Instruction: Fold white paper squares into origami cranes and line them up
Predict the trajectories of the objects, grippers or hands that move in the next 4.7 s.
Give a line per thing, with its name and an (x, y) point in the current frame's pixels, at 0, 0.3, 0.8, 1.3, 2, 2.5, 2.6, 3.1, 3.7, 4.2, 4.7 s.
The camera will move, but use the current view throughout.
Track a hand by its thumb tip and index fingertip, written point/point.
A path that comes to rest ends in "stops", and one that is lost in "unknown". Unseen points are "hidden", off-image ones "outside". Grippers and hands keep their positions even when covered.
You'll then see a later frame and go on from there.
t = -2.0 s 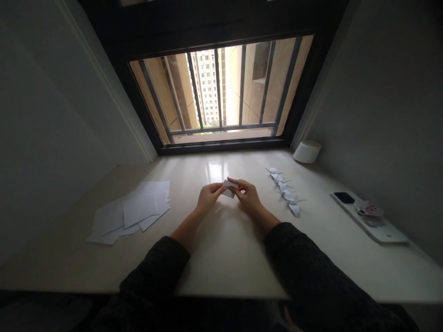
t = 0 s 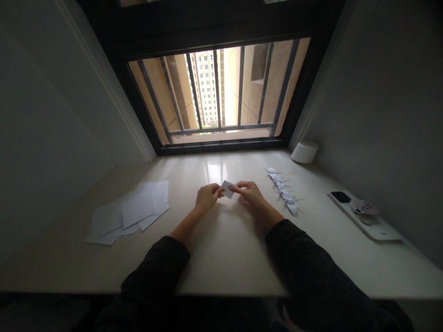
folded white paper square: (228, 189) (227, 189) (227, 189) (228, 188) (229, 188) (225, 181) stops
left hand: (224, 189)/(224, 193) (224, 188)/(224, 193) (227, 190)/(224, 195) (228, 189)/(223, 196) (227, 193)/(226, 198) (225, 187)/(226, 191) (225, 187)/(227, 192) (224, 186)/(225, 191) (226, 188)/(224, 193) (225, 186)/(223, 192) (218, 182)/(218, 183)

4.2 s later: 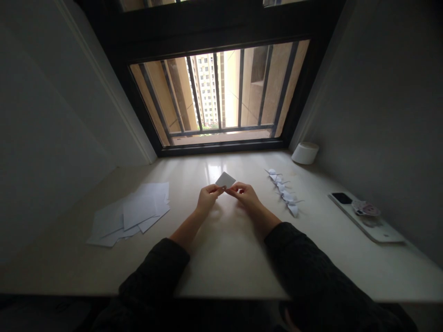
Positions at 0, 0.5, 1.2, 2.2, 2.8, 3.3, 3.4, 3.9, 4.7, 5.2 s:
left hand: (225, 187)/(223, 193) (219, 183)/(219, 185) (207, 177)/(208, 180) (218, 184)/(219, 180) (227, 190)/(227, 186) (221, 183)/(221, 185) stops
right hand: (227, 190)/(230, 193) (226, 191)/(229, 194) (229, 189)/(231, 191) (225, 199)/(223, 185) (230, 187)/(229, 182) (229, 188)/(228, 185) (230, 187)/(229, 185) stops

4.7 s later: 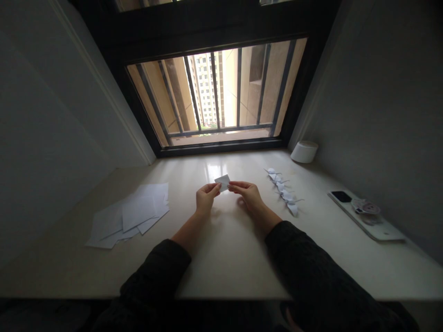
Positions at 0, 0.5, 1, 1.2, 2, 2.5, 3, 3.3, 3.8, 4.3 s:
folded white paper square: (222, 183) (222, 183) (223, 184) (222, 184) (224, 184) (225, 184) (219, 184) (227, 194) (222, 184) (223, 184)
left hand: (221, 185)/(219, 185) (222, 185)/(219, 185) (222, 185)/(213, 180) (227, 190)/(224, 187) (225, 186)/(228, 188) (225, 186)/(227, 188) (220, 184)/(222, 187) (225, 194)/(221, 200) (220, 184)/(218, 177) (224, 189)/(222, 179)

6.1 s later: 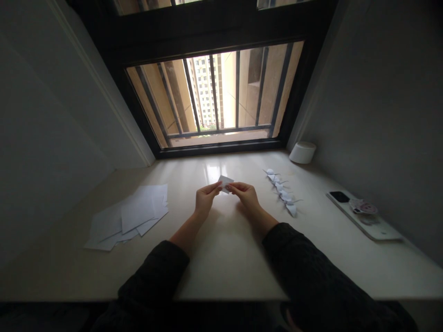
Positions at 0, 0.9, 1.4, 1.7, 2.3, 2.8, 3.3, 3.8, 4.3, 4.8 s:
right hand: (228, 187)/(228, 185) (228, 186)/(228, 187) (228, 187)/(228, 187) (228, 187)/(229, 188) (229, 188)/(233, 188) (230, 187)/(235, 187) (231, 185)/(238, 186) (230, 187)/(236, 186) (234, 181)/(235, 176) (229, 188)/(228, 184)

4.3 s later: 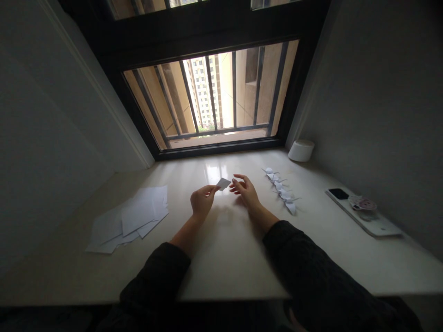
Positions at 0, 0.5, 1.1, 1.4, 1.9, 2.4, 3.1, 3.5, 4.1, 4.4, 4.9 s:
left hand: (219, 188)/(218, 187) (223, 191)/(216, 178) (221, 189)/(220, 183) (221, 189)/(218, 182) (220, 187)/(217, 181) (220, 187)/(216, 180) (221, 186)/(213, 176) (224, 188)/(220, 182) (221, 185)/(219, 181) (221, 188)/(220, 185) (227, 192)/(225, 192)
right hand: (233, 181)/(234, 176) (228, 188)/(227, 184) (227, 187)/(227, 187) (226, 189)/(226, 186) (227, 187)/(228, 186) (227, 185)/(228, 186) (228, 187)/(229, 185) (228, 188)/(231, 183) (230, 185)/(236, 184) (228, 187)/(231, 179) (232, 183)/(234, 175)

